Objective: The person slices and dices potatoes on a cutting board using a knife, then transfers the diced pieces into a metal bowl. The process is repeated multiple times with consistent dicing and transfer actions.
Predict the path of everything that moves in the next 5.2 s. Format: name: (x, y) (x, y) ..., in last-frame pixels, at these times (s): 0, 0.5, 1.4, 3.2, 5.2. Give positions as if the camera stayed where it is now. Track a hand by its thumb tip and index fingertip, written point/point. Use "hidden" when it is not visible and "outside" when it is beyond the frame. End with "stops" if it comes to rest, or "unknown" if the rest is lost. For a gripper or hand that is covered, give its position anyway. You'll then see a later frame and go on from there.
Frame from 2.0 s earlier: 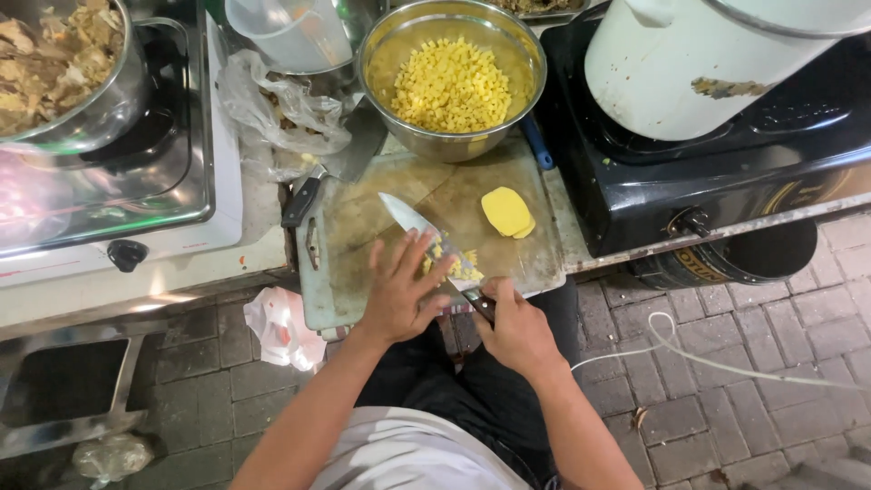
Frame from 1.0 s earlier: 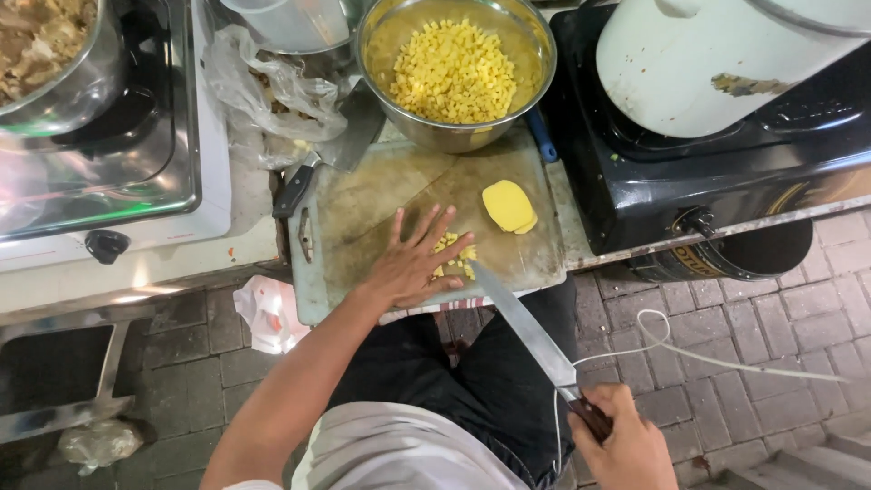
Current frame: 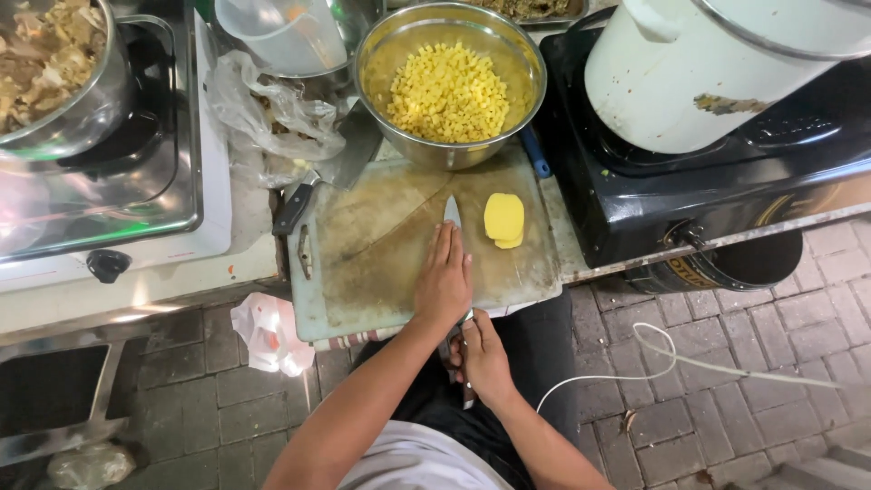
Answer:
large kitchen knife with brown handle: (461, 308) (439, 313) (502, 323) (440, 254) (561, 435)
stack of potato slices: (504, 219) (504, 219) (504, 219) (498, 236) (499, 237)
left hand: (470, 256)/(457, 228) (445, 251)/(437, 229) (454, 97)/(457, 76) (496, 223)/(510, 226) (482, 235)/(492, 232)
right hand: (466, 322)/(456, 327) (439, 329)/(435, 338) (514, 370)/(512, 353) outside (605, 476)/(593, 456)

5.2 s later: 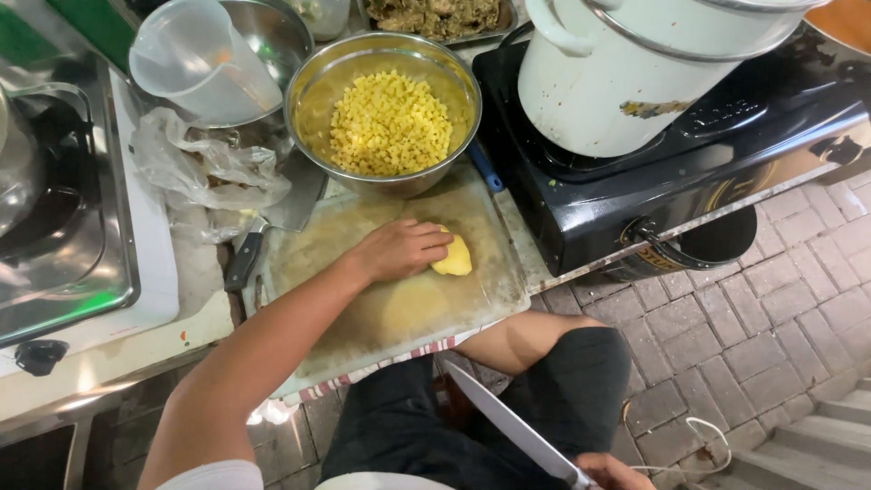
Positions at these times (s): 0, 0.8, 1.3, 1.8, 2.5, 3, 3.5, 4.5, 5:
large kitchen knife with brown handle: (539, 448) (527, 363) (526, 362) (524, 359) (467, 352) (443, 340) (435, 337) (426, 323) (423, 330)
stack of potato slices: (450, 256) (441, 258) (437, 257) (433, 256) (424, 306) (409, 311) stops
left hand: (431, 257)/(440, 253) (452, 275)/(446, 242) (445, 278)/(439, 236) (438, 285)/(434, 240) (435, 336)/(427, 312) (420, 338)/(414, 312) (414, 331)/(411, 314) stops
right hand: (586, 484)/(573, 464) (540, 396)/(534, 380) (539, 394)/(533, 377) (536, 391)/(529, 377) (480, 398)/(481, 364) (469, 388)/(464, 352) (472, 394)/(460, 352) (456, 368)/(441, 329) (455, 372)/(441, 335)

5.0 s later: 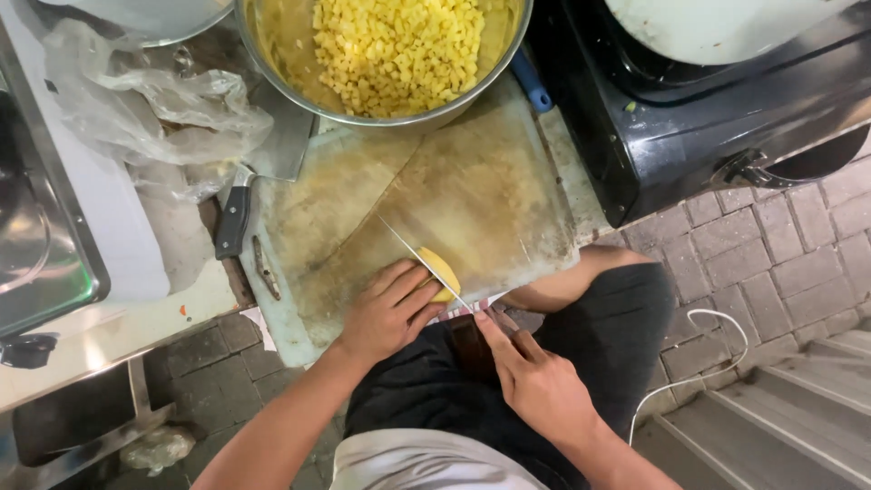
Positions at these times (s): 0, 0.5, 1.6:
left hand: (445, 304)/(439, 284) (442, 310)/(432, 296) (439, 311)/(428, 298)

